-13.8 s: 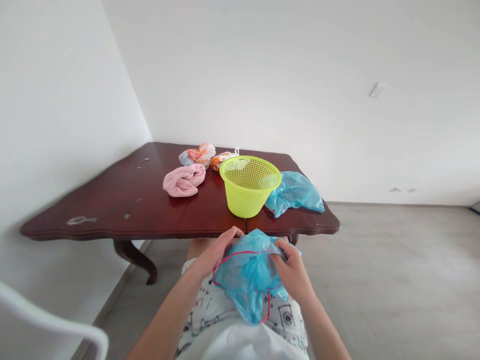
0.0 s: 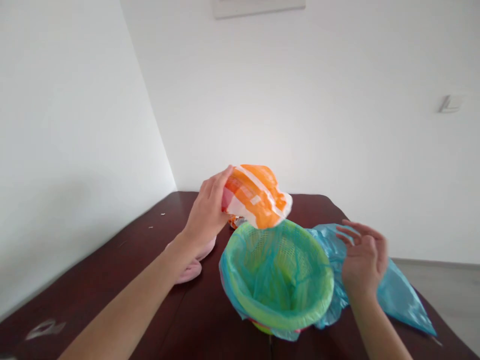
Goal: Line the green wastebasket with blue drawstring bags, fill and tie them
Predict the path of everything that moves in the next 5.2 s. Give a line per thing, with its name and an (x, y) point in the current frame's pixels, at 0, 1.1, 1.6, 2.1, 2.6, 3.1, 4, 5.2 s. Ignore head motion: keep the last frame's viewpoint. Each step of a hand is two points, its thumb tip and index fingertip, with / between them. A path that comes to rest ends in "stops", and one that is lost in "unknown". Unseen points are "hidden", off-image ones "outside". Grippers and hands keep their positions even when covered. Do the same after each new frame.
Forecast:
blue drawstring bag: (275, 277) (275, 277) (275, 277) (275, 277) (275, 277) (270, 262) (283, 270) (279, 316)
orange and white plastic bundle: (256, 196) (278, 274) (282, 276) (280, 279) (277, 285) (277, 285) (277, 285) hidden
right hand: (367, 236)/(363, 223) (280, 266)/(273, 258) (277, 263)/(276, 263) (276, 254)/(280, 260) (335, 309)/(328, 294) (310, 315)/(304, 314) (325, 274)/(330, 282) (327, 276)/(323, 272)

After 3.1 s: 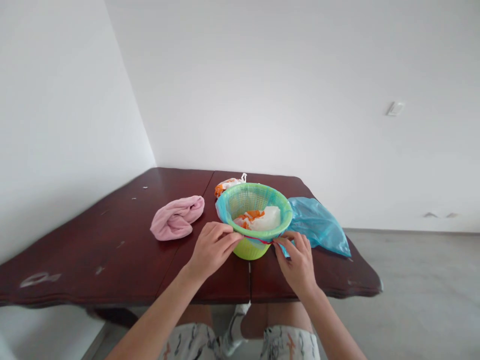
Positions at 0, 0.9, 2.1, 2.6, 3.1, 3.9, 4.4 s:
blue drawstring bag: (253, 213) (263, 215) (259, 239) (260, 236) (259, 230) (257, 234) (254, 230)
left hand: (238, 236)/(240, 238) (244, 205)/(244, 206) (226, 206)/(233, 210) (242, 205)/(241, 217) (234, 197)/(232, 186) (236, 199)/(244, 196) (228, 194)/(226, 181)
right hand: (278, 243)/(274, 242) (291, 216)/(293, 222) (292, 214)/(290, 215) (285, 221)/(285, 225) unknown

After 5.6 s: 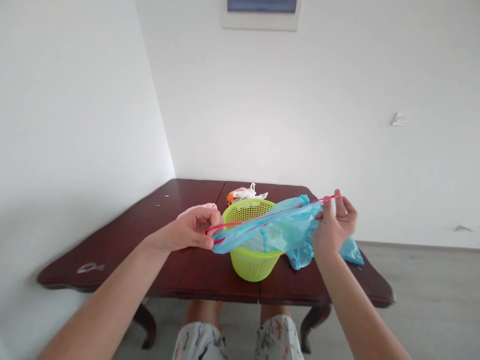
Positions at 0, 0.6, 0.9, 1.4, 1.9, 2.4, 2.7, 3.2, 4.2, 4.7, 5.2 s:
blue drawstring bag: (271, 226) (277, 223) (268, 223) (268, 225) (261, 222) (255, 238) (255, 236) (256, 239) (266, 242) (272, 228) (264, 233)
left hand: (217, 246)/(206, 237) (214, 213)/(211, 201) (221, 199)/(194, 175) (231, 209)/(208, 171) (216, 188)/(199, 152) (290, 201)/(283, 191) (273, 191)/(279, 203) (268, 189)/(270, 218) (273, 212)/(295, 197) (257, 244)/(262, 256) (254, 228)/(262, 220)
right hand: (328, 197)/(341, 201) (355, 208)/(322, 200) (337, 234)/(312, 202) (308, 253)/(336, 208) (325, 214)/(358, 190) (266, 214)/(253, 200) (269, 215)/(267, 206) (272, 194)/(269, 201) (266, 201)/(256, 208) (284, 193)/(287, 206) (260, 221)/(267, 216)

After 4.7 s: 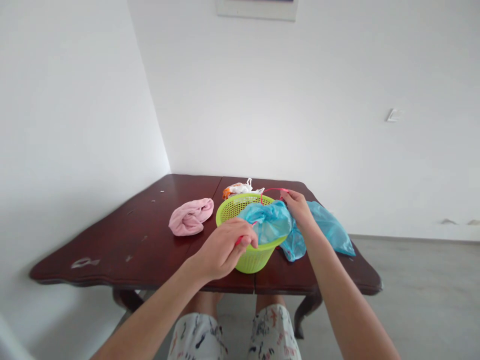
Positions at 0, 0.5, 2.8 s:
blue drawstring bag: (266, 221) (259, 226) (282, 193)
left hand: (250, 236)/(256, 248) (249, 221)/(257, 213) unknown
right hand: (279, 187)/(282, 200) (254, 214)/(261, 209) (274, 204)/(276, 198)

